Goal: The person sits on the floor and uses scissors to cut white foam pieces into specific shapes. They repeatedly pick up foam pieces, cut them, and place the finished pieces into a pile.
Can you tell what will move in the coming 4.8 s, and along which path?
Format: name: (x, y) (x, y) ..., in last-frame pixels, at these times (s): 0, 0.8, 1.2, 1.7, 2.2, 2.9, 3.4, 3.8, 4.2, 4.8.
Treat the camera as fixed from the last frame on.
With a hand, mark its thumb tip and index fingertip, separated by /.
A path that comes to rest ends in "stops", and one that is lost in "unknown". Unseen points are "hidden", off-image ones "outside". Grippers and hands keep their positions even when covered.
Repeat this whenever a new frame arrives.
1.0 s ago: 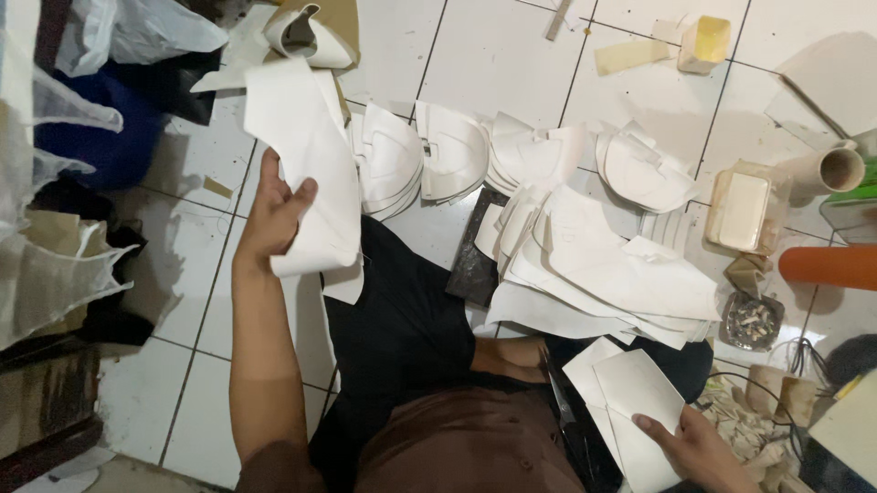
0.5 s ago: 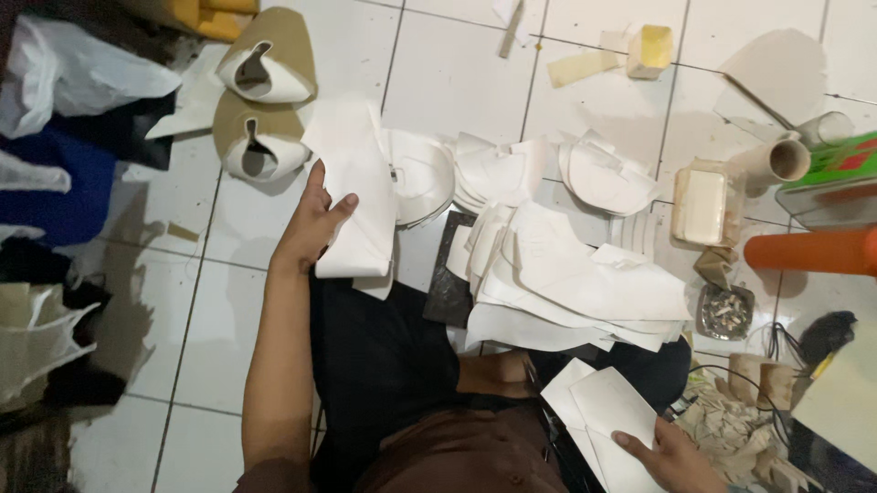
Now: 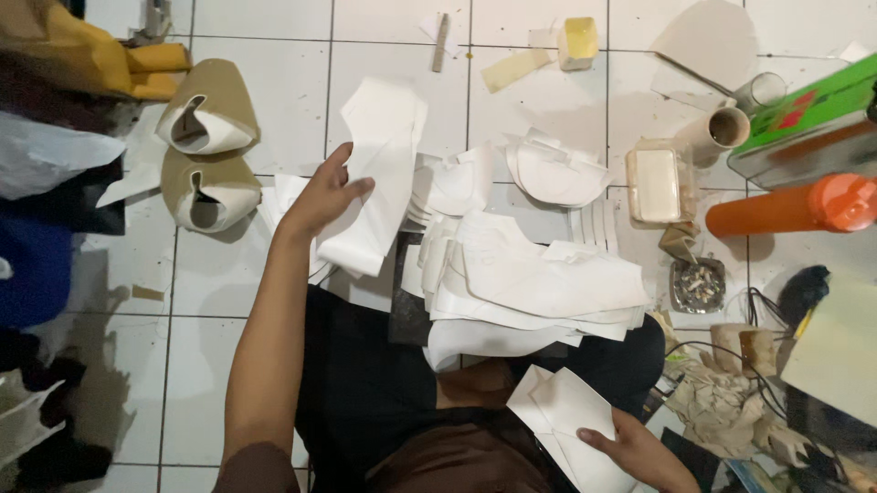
long curled white foam piece: (375, 171) (424, 107) (466, 166) (434, 108) (401, 63) (443, 155) stops
bunch of flat white foam pieces: (569, 425) (571, 414) (567, 407) (566, 404) (568, 406) (653, 377) (534, 363) (549, 366) (532, 380) (535, 355)
stack of rounded white foam pieces: (452, 182) (452, 182) (457, 161) (465, 129) (455, 120) stops
left hand: (369, 185)/(349, 150) (421, 123)/(401, 80) (438, 181)/(440, 164) (443, 117)/(420, 102) (405, 57)/(380, 33) (543, 460)/(549, 354) (487, 388)/(509, 342) (421, 369)/(513, 347) (530, 406)/(534, 353) (536, 367)/(527, 335)
right hand: (582, 436)/(578, 416) (578, 420)/(572, 419) (579, 417)/(571, 416) (580, 417)/(570, 416) (580, 414)/(572, 417) (678, 411)/(678, 371) (558, 414)/(573, 374) (574, 420)/(602, 365) (563, 394)/(578, 351) (574, 383)/(583, 337)

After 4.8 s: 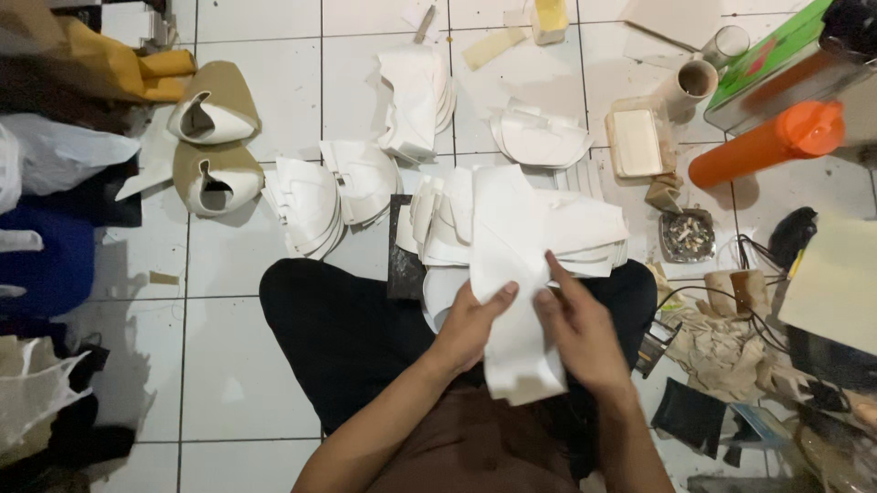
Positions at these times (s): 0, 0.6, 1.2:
bunch of flat white foam pieces: (513, 281) (428, 39) (417, 78)
left hand: (516, 296)/(509, 274) (384, 27)/(408, 13) (487, 140)/(495, 133)
right hand: (548, 302)/(556, 263) (626, 326)/(631, 303) (615, 322)/(619, 304)

